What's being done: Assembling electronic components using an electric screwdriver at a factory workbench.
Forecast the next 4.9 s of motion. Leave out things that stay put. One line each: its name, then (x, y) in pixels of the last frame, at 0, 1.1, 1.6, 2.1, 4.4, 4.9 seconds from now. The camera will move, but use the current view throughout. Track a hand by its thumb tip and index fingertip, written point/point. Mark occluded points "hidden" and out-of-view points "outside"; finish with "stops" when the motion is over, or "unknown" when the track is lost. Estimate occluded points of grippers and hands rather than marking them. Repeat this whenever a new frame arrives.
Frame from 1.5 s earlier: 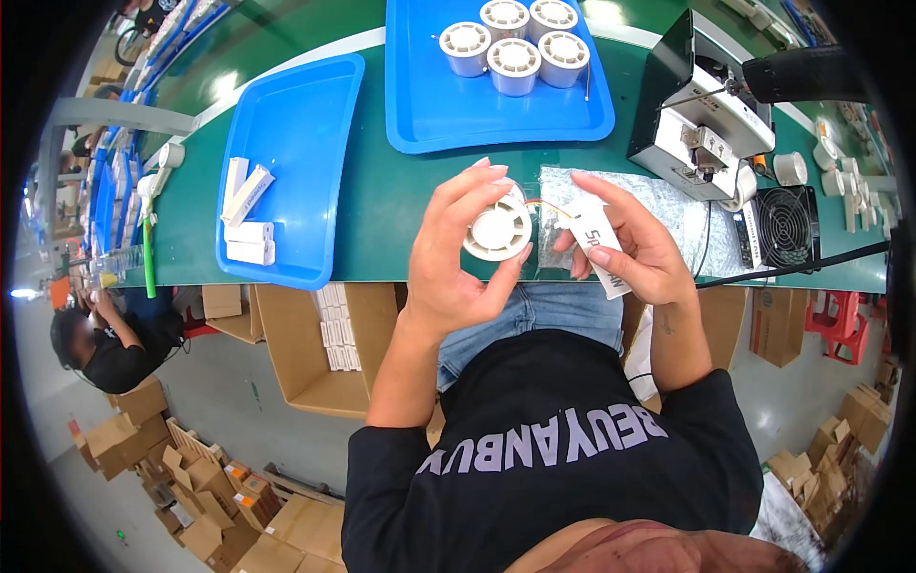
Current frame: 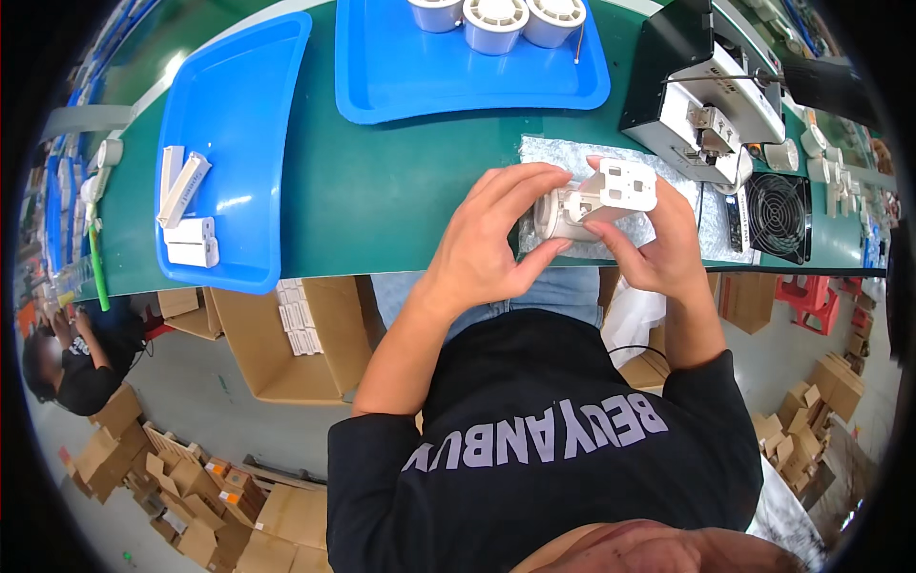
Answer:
white round fan head: (555, 213) (546, 210) (555, 209) (557, 203) (574, 214) (578, 213)
white plastic fan handle: (611, 193) (601, 209) (569, 168) (599, 190) (609, 188) (615, 192)
black electric screwdriver: (827, 83) (827, 83) (827, 83) (845, 165) hidden (831, 235)
left hand: (563, 243)/(568, 179) (565, 232)/(580, 208) (534, 167)/(536, 171) (560, 172)/(557, 173) (553, 171)/(550, 178) (561, 176)/(558, 183)
right hand: (596, 224)/(601, 178) (580, 227)/(584, 188) (796, 156)/(869, 182) unknown

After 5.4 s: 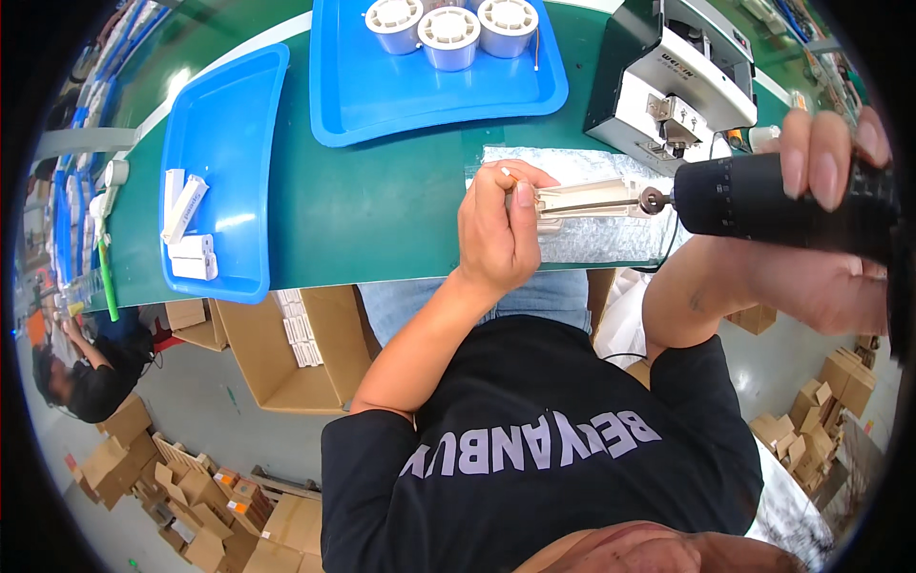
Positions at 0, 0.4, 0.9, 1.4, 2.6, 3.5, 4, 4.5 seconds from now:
white round fan head: (545, 219) (553, 220) (531, 212) hidden hidden (458, 205) outside outside
white plastic fan handle: (587, 199) (596, 202) (567, 184) (584, 206) (615, 234) (462, 147) outside outside
black electric screwdriver: (773, 201) (773, 218) (836, 119) (823, 216) (785, 252) (817, 194) (828, 164) (827, 136)
white round fan head: (395, 24) (395, 24) (395, 24) (395, 24) (395, 24) (395, 24) (395, 24) (357, 36)
left hand: (527, 183)/(529, 184) (534, 184)/(536, 185) (525, 176)/(522, 185) (541, 189)/(540, 191) (543, 188)/(544, 190) (428, 152)/(439, 153) outside (395, 61)/(347, 11)

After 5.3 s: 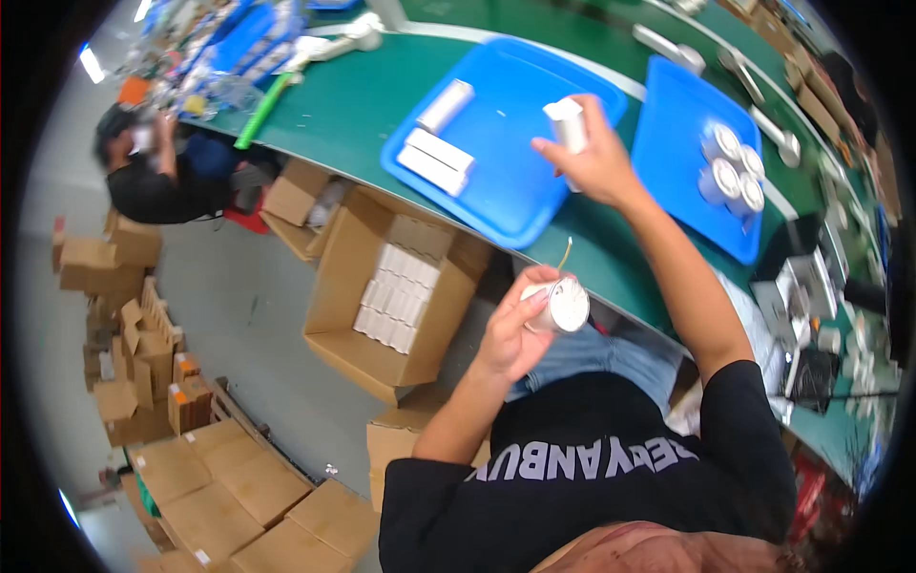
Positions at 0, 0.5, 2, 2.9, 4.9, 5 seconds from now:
black electric screwdriver: (866, 297) (866, 297) (866, 297) (866, 297) (856, 311) (854, 317)
white round fan head: (560, 305) (673, 338) (709, 318) hidden (725, 319) (726, 320)
white plastic fan handle: (568, 132) (739, 280) (746, 310) (707, 309) (746, 317) (747, 318)
left hand: (541, 298)/(555, 273) (680, 361)/(693, 312) (713, 344)/(735, 282) (686, 324)/(696, 307) (720, 279)/(715, 290) (722, 280)/(716, 291)
right hand: (544, 146)/(564, 111) (774, 261)/(757, 248) (731, 330)/(738, 299) (709, 331)/(726, 302) (884, 302)/(873, 280) (882, 307)/(869, 285)

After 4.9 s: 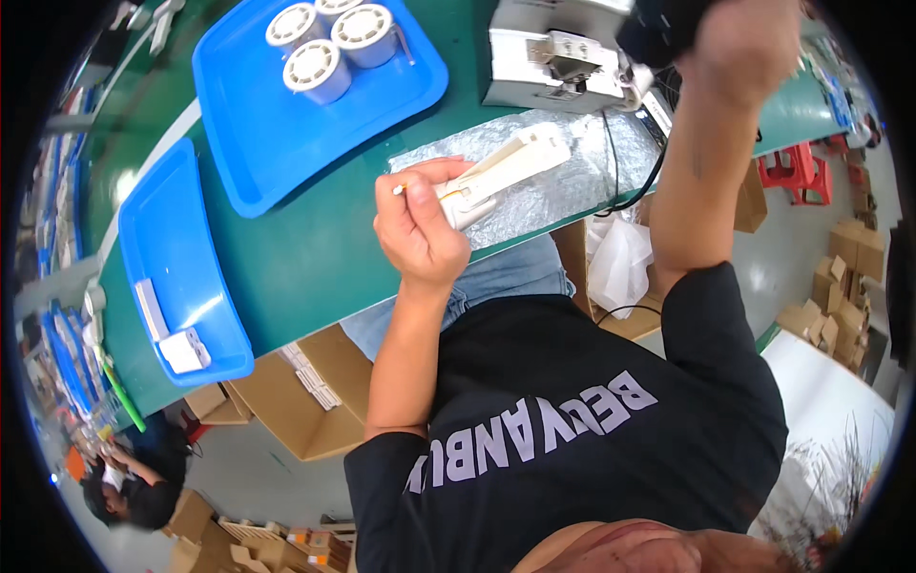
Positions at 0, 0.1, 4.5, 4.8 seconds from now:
black electric screwdriver: (661, 26) (705, 54) outside (774, 84)
white plastic fan handle: (508, 163) (510, 165) (491, 148) (510, 150)

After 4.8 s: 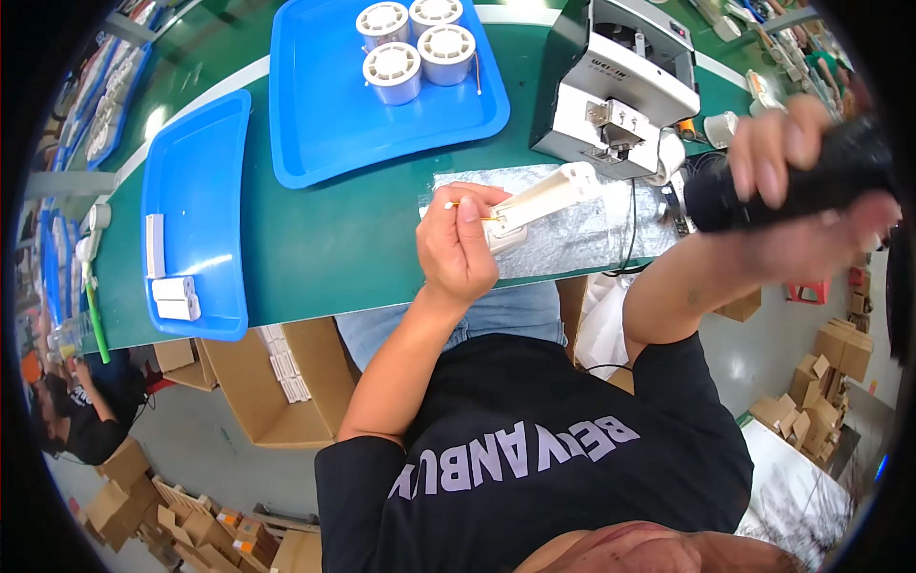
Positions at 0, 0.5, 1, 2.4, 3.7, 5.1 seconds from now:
black electric screwdriver: (784, 179) (757, 172) (756, 186) (753, 210) (773, 110) hidden
white round fan head: (505, 233) (507, 239) (503, 234) (503, 231) (493, 246) outside
white plastic fan handle: (545, 196) (553, 213) (544, 207) (542, 207) (530, 206) outside
left hand: (471, 195)/(486, 206) (485, 204)/(495, 213) (487, 204)/(500, 211) (485, 204)/(501, 211) (457, 186)/(472, 195) (173, 242)/(160, 241)
right hand: (885, 225)/(819, 87) (887, 285)/(850, 161) (861, 206)/(809, 158) (833, 177)/(790, 165) unknown

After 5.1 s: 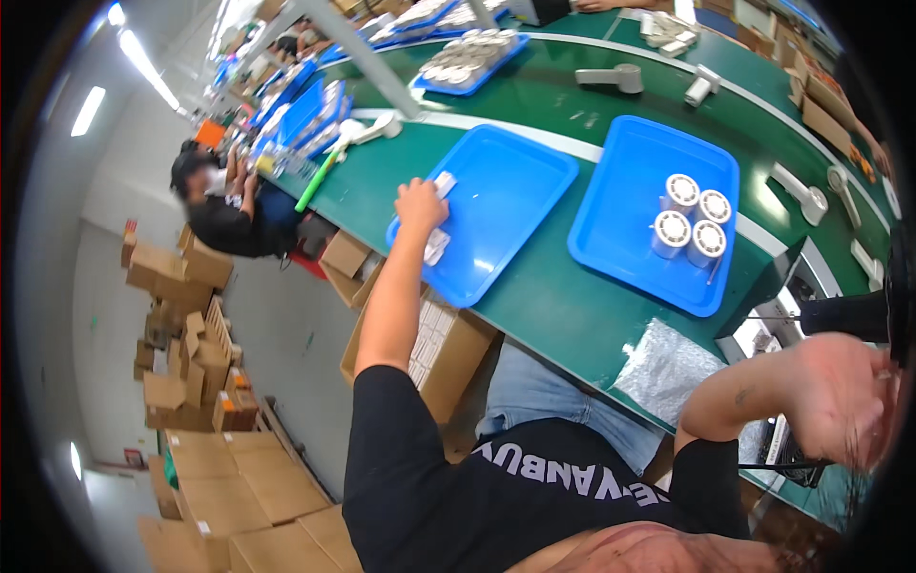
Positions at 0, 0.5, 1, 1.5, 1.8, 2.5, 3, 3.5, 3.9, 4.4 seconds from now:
white round fan head: (670, 232) (670, 232) (661, 224) (648, 233) (643, 258) (655, 369) (655, 375) (650, 378) stops
white plastic fan handle: (439, 188) (728, 179) (823, 281) (779, 159) (752, 178) (698, 370) (694, 368) (693, 382) (679, 384) (676, 388)
left hand: (445, 198)/(435, 188) (658, 161)/(671, 146) (670, 249)/(664, 201) (624, 259)/(660, 223) (615, 286)/(655, 245) (651, 392)/(678, 345) (651, 396)/(677, 350) (652, 397)/(671, 362) (644, 391)/(664, 374) (642, 385)/(657, 375)

